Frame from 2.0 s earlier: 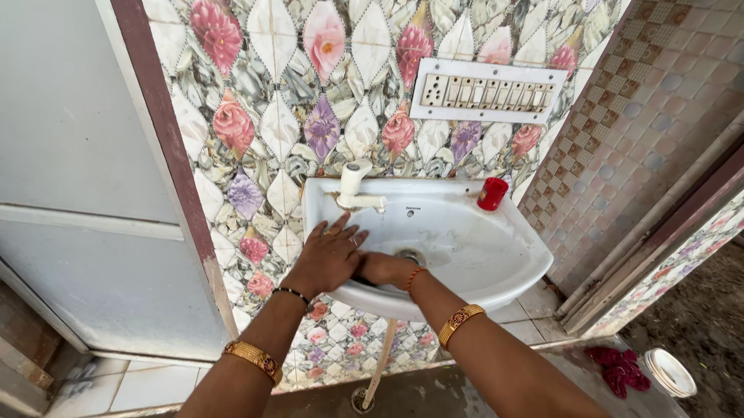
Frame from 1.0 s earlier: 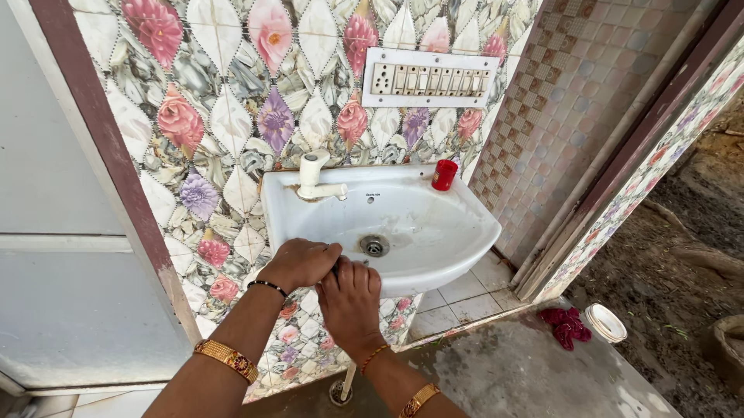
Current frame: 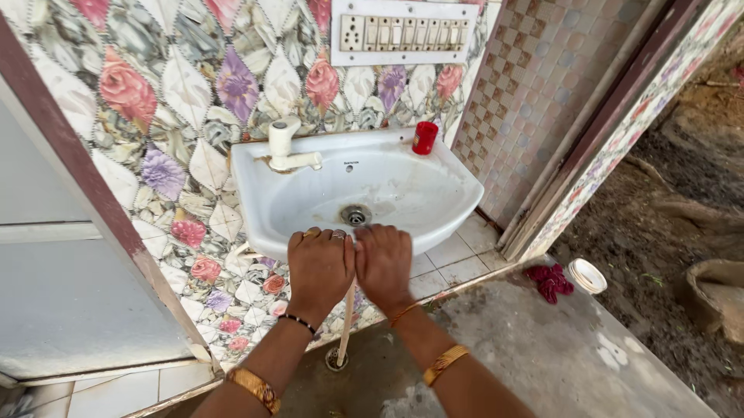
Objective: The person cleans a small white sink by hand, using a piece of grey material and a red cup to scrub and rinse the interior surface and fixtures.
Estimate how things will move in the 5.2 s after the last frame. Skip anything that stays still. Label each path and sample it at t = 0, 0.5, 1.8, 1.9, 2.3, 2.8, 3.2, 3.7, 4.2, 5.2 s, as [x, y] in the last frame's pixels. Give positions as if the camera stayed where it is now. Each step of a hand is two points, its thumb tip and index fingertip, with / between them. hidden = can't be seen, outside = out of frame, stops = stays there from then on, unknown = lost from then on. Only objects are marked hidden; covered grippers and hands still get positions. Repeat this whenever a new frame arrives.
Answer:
grey scrubbing cloth: [403, 216] [436, 204] [440, 181] [446, 178] [399, 214] [396, 218] [323, 250] [336, 217] [322, 214] [329, 200]
left hand: [349, 238]/[340, 254] [346, 237]/[337, 248] [329, 240]/[317, 252] [328, 241]/[315, 254] [327, 239]/[316, 243] [316, 228]/[319, 219] [292, 193]/[309, 180] [279, 181]/[289, 192] [260, 173]/[267, 176] [300, 186]/[307, 191]
right hand: [360, 244]/[359, 233] [446, 209]/[433, 214] [422, 216]/[430, 183] [425, 213]/[438, 181] [398, 238]/[392, 211] [383, 250]/[391, 227] [325, 253]/[339, 258] [316, 245]/[320, 220] [317, 200]/[319, 197] [322, 179]/[324, 186]

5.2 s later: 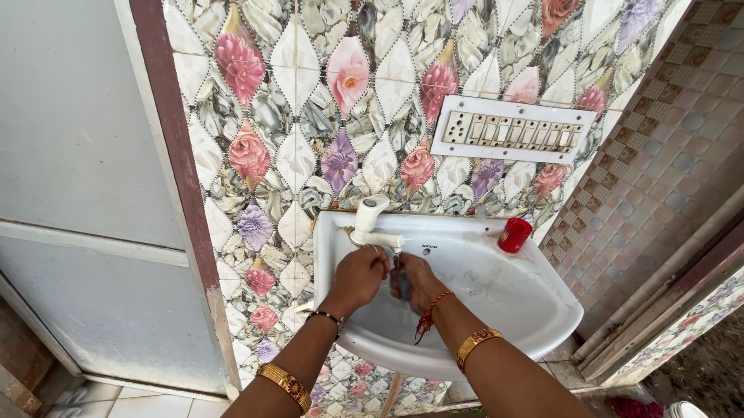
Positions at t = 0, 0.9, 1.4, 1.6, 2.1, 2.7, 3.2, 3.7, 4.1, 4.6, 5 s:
grey scrubbing cloth: [401, 280] [363, 272] [337, 242] [337, 238] [336, 230] [335, 220] [335, 241] [335, 262] [318, 230] [310, 272] [339, 311]
left hand: [377, 264]/[383, 270] [321, 237]/[330, 223] [316, 241]/[322, 209] [320, 235]/[324, 212] [304, 248]/[316, 212] [328, 237]/[328, 213] [321, 242]/[313, 211] [313, 246]/[310, 219] [309, 242]/[300, 218] [303, 215]/[314, 212] [312, 232]/[324, 223]
right hand: [398, 257]/[399, 265] [367, 254]/[367, 252] [349, 265]/[333, 244] [337, 253]/[331, 239] [326, 223]/[328, 210] [338, 241]/[337, 241] [329, 227]/[332, 232] [341, 265]/[332, 256] [326, 234]/[308, 227] [309, 283]/[299, 279] [339, 325]/[325, 322]

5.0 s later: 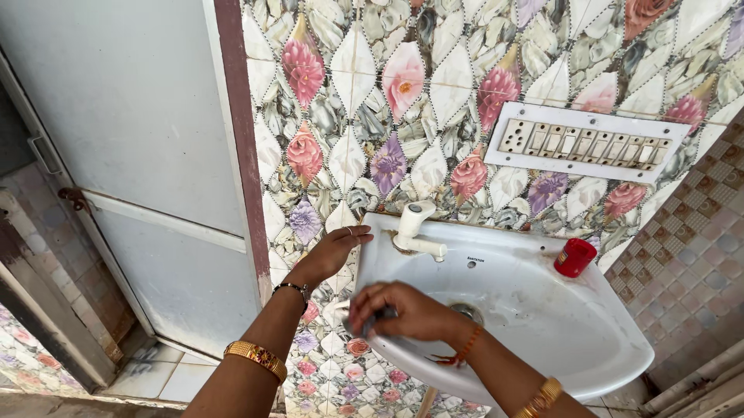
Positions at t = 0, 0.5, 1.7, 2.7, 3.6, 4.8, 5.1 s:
grey scrubbing cloth: [374, 319] [369, 337] [411, 288] [392, 327] [405, 285] [394, 323] [431, 296]
left hand: [358, 238]/[371, 231] [358, 228]/[366, 225] [371, 266]/[378, 245] [384, 283]/[394, 262] [385, 280]/[397, 263] stops
right hand: [373, 333]/[359, 327] [371, 350]/[356, 341] [405, 282]/[411, 276] [396, 316]/[391, 310] [415, 282]/[416, 276] [395, 312]/[393, 300] [428, 289]/[429, 287]

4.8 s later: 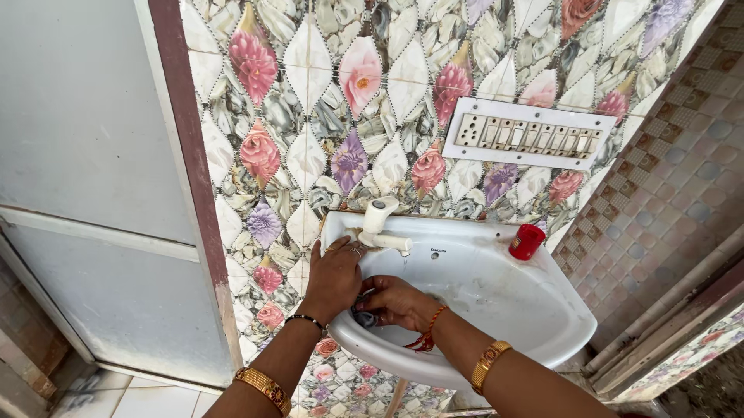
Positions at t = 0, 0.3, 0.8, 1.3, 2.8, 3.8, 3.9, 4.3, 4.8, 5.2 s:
grey scrubbing cloth: [364, 313] [397, 283] [429, 311] [426, 346] [478, 356] [483, 358] [537, 353] [477, 347] [536, 286] [486, 305]
left hand: [352, 267]/[363, 253] [348, 269]/[360, 254] [351, 266]/[364, 250] [345, 260]/[362, 247] [382, 309]/[368, 296] [429, 372]/[429, 356] [432, 367]/[432, 352] [440, 339]/[426, 345] [461, 334]/[432, 349] [426, 327]/[410, 333]
right hand: [364, 303]/[361, 291] [393, 277]/[394, 274] [418, 302]/[415, 298] [429, 369]/[410, 351] [463, 378]/[474, 346] [472, 380]/[467, 365] [505, 376]/[516, 356] [486, 363]/[476, 352] [534, 302]/[531, 268] [524, 322]/[519, 321]

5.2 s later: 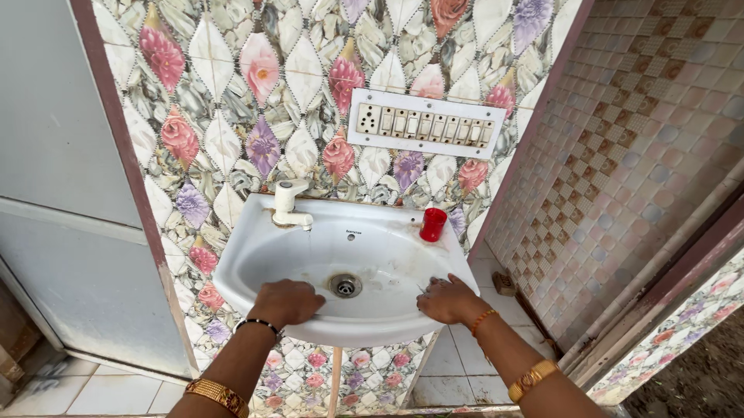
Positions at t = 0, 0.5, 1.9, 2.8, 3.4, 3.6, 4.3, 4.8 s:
grey scrubbing cloth: [392, 289] [329, 310] [315, 273] [313, 262] [312, 263] [311, 255] [334, 212] [273, 157]
left hand: [317, 300]/[308, 308] [284, 269]/[288, 266] [294, 254]/[305, 252] [292, 255]/[298, 248] [293, 254]/[301, 255] [295, 254]/[300, 254] [279, 236]/[287, 230] [261, 207]/[266, 189]
right hand: [426, 306]/[429, 307] [332, 319]/[334, 303] [312, 255]/[304, 250] [321, 246]/[305, 248] [317, 246]/[303, 252] [316, 240]/[302, 245] [325, 200]/[323, 211] [254, 138]/[270, 155]

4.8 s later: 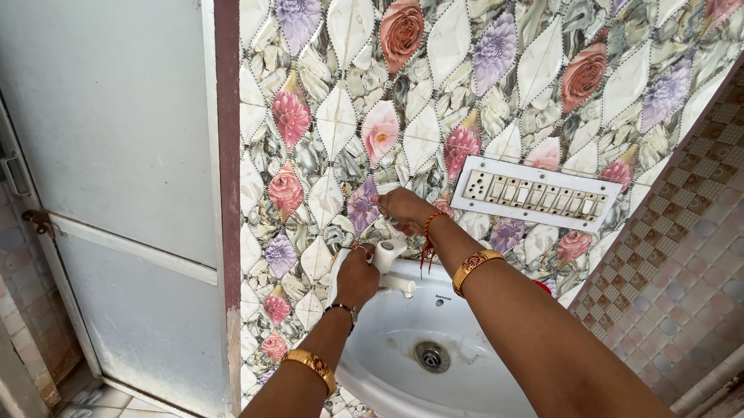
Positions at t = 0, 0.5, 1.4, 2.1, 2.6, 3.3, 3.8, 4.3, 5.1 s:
grey scrubbing cloth: [389, 217] [426, 247] [427, 277] [367, 317] [361, 302] [354, 280] [349, 330] [425, 377] [440, 359]
left hand: [368, 264]/[372, 246] [366, 278]/[368, 254] [360, 290]/[368, 280] [338, 284]/[348, 274] [328, 281]/[333, 268] [313, 270]/[322, 263] [316, 273]/[331, 266] [372, 289]/[380, 289] [369, 301]/[378, 296]
right hand: [373, 197]/[388, 215] [415, 222]/[416, 233] [428, 281]/[425, 270] [377, 303]/[372, 299] [353, 258]/[351, 256] [360, 289]/[354, 278] [352, 331]/[340, 325] [430, 378]/[414, 381] [438, 363]/[440, 351]

